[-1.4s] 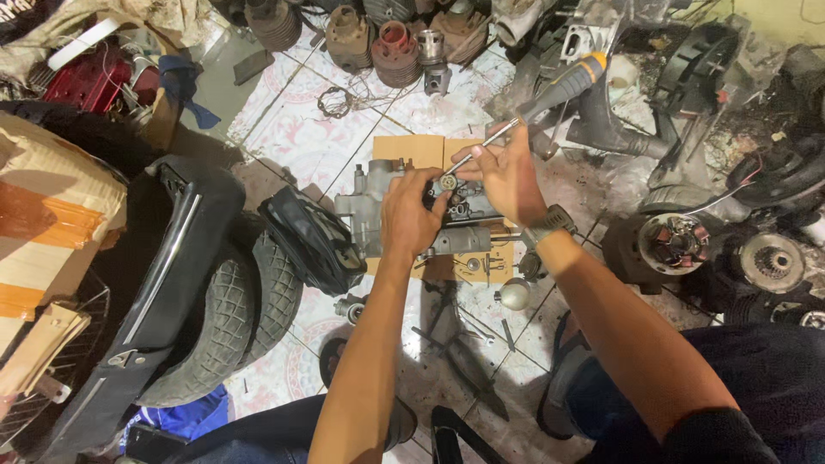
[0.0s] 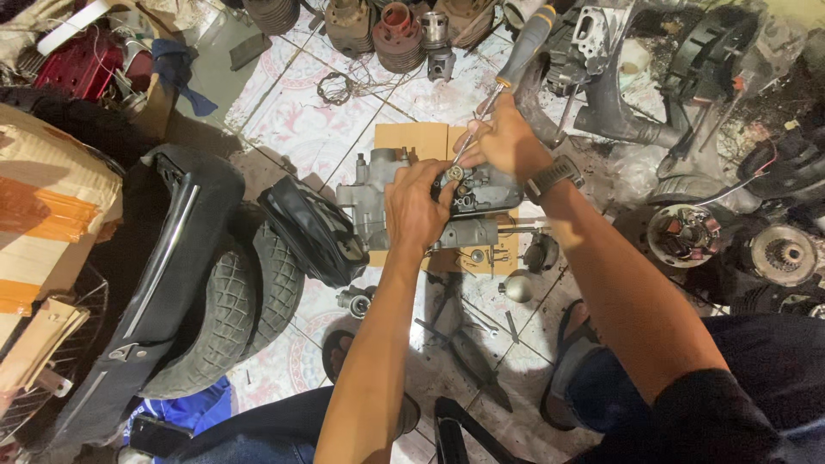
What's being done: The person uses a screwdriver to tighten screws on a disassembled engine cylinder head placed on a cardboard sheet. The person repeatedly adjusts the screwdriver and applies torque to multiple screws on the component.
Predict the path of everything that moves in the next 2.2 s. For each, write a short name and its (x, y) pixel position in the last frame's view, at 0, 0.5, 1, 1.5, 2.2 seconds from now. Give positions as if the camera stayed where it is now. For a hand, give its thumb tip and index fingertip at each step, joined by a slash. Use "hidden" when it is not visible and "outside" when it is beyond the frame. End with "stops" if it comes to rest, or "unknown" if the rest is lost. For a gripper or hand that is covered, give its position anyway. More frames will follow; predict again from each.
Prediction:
screwdriver with gray and yellow handle: (501, 84) (504, 90) (526, 94) (570, 82) (650, 103)
left hand: (454, 184)/(451, 167) (453, 184)/(451, 169) (456, 187)/(450, 170) (500, 258)/(502, 264) (487, 266)/(477, 275)
right hand: (474, 122)/(480, 113) (476, 124)/(480, 117) (486, 122)/(494, 109) (523, 131)/(535, 115) (598, 156)/(598, 144)

